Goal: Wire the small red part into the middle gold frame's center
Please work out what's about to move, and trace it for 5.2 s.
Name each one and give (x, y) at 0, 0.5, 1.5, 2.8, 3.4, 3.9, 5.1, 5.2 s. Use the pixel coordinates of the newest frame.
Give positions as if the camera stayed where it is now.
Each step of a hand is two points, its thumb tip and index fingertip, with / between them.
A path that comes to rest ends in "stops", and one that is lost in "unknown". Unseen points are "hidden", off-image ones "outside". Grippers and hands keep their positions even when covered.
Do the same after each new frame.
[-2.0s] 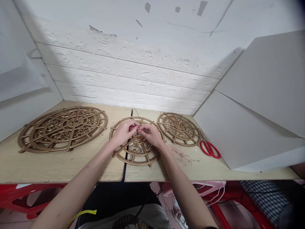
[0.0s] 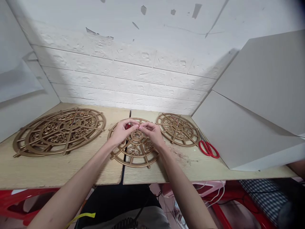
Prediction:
small red cylindrical part: (128, 127) (126, 126) (129, 127) (130, 127) (128, 127) (123, 141) (131, 137) (131, 137)

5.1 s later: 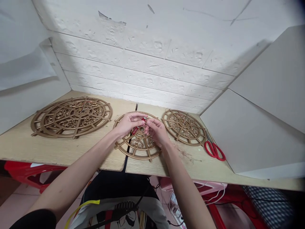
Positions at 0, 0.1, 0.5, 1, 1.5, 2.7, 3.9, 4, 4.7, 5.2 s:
small red cylindrical part: (136, 129) (136, 129) (138, 130) (139, 131) (140, 132) (137, 123) (137, 120) (137, 120) (135, 122) (129, 121)
thin gold wire: (145, 120) (146, 120) (147, 121) (146, 122) (146, 121) (144, 116) (142, 117) (142, 117) (141, 114) (143, 108)
left hand: (146, 123)/(148, 116) (146, 124)/(148, 117) (147, 124)/(149, 115) (147, 125)/(149, 115) (147, 125)/(148, 121) (139, 113)/(136, 110) (132, 112)/(131, 111) (132, 112)/(130, 111) (135, 113)/(134, 112) (133, 112)/(131, 106)
right hand: (148, 122)/(147, 122) (148, 121)/(148, 121) (148, 122)/(147, 121) (147, 122)/(147, 122) (147, 123)/(147, 122) (149, 123)/(147, 120) (140, 129)/(141, 130) (141, 128)/(142, 130) (137, 132)/(138, 126) (151, 122)/(151, 120)

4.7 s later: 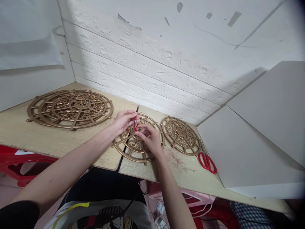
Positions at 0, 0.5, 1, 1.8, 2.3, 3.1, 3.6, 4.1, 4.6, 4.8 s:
small red cylindrical part: (135, 123) (129, 121) (131, 118) (134, 114) (135, 114) (128, 125) (128, 124) (127, 122) (129, 126) (130, 127)
thin gold wire: (142, 116) (145, 110) stops
left hand: (137, 114)/(136, 113) (135, 113)/(134, 107) (139, 117)/(141, 117) (136, 115)/(139, 110) (139, 115)/(138, 113) (135, 118)/(137, 117) (134, 115)/(136, 117) (133, 114)/(136, 115) (135, 116)/(138, 117) (135, 117)/(138, 117)
right hand: (137, 133)/(138, 127) (151, 125)/(151, 124) (146, 130)/(144, 126) (139, 130)/(138, 130) (138, 128)/(137, 128) (139, 126)/(138, 126) (146, 123)/(141, 125) (141, 132)/(134, 131) (139, 129)/(137, 127) (138, 130)/(137, 127)

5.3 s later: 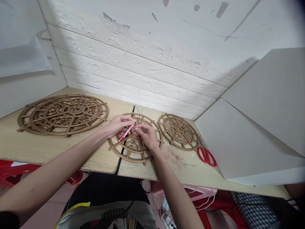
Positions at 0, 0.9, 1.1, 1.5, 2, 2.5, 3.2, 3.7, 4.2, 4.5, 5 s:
small red cylindrical part: (126, 132) (128, 135) (127, 133) (129, 131) (129, 130) (130, 128) (129, 128) (129, 113) (129, 113) (128, 112) (125, 121)
left hand: (136, 123)/(136, 122) (137, 126)/(137, 125) (135, 123)/(134, 122) (134, 120)/(132, 120) (133, 119)/(130, 119) (133, 118)/(130, 119) (132, 117)/(131, 117) (129, 112)/(129, 112) (130, 113)/(131, 112) (130, 111)/(129, 110) (132, 111)/(131, 108)
right hand: (134, 129)/(135, 128) (138, 126)/(136, 125) (140, 128)/(136, 127) (135, 135)/(130, 134) (132, 137)/(131, 138) (130, 140)/(129, 140) (130, 137)/(131, 136) (139, 123)/(138, 126) (139, 121)/(138, 123) (153, 114)/(152, 114) (157, 113)/(156, 112)

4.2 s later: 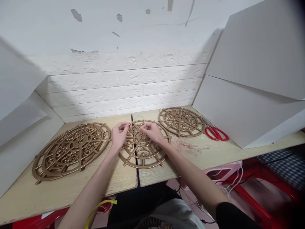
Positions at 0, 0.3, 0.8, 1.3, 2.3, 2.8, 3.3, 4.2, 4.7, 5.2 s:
small red cylindrical part: (129, 125) (128, 125) (128, 134) (134, 136) (135, 139) (135, 139) (134, 137) (136, 139) (136, 139) (131, 135)
thin gold wire: (139, 117) (141, 117) (141, 118) (138, 121) (137, 120) (138, 121) (138, 120) (138, 122) (139, 123) (136, 118)
left hand: (129, 124)/(130, 123) (128, 123)/(128, 122) (131, 123)/(129, 120) (138, 129)/(137, 121) (138, 130)/(137, 127) (137, 129)/(135, 126) (136, 128)/(134, 125) (138, 130)/(137, 125) (137, 129)/(136, 126) (129, 123)/(127, 122)
right hand: (140, 128)/(141, 131) (150, 117)/(149, 118) (154, 115)/(152, 115) (140, 127)/(138, 126) (140, 128)/(138, 126) (142, 127)/(139, 126) (142, 126)/(142, 125) (141, 127)/(140, 127) (141, 128)/(140, 126) (145, 125)/(144, 122)

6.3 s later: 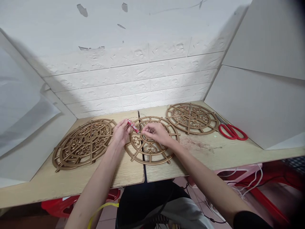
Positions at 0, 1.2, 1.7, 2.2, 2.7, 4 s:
small red cylindrical part: (133, 127) (132, 128) (124, 125) (130, 127) (137, 130) (135, 129)
thin gold wire: (141, 116) (140, 116) (140, 117) (147, 113) (148, 114) (150, 116)
left hand: (129, 120)/(128, 120) (128, 121)/(126, 119) (130, 121)/(131, 120) (149, 138)/(151, 135) (146, 129)/(147, 128) (144, 127)/(146, 126)
right hand: (143, 132)/(143, 133) (148, 123)/(147, 121) (149, 131)/(149, 130) (149, 130)/(149, 131) (149, 132)/(147, 132) (144, 129)/(146, 129)

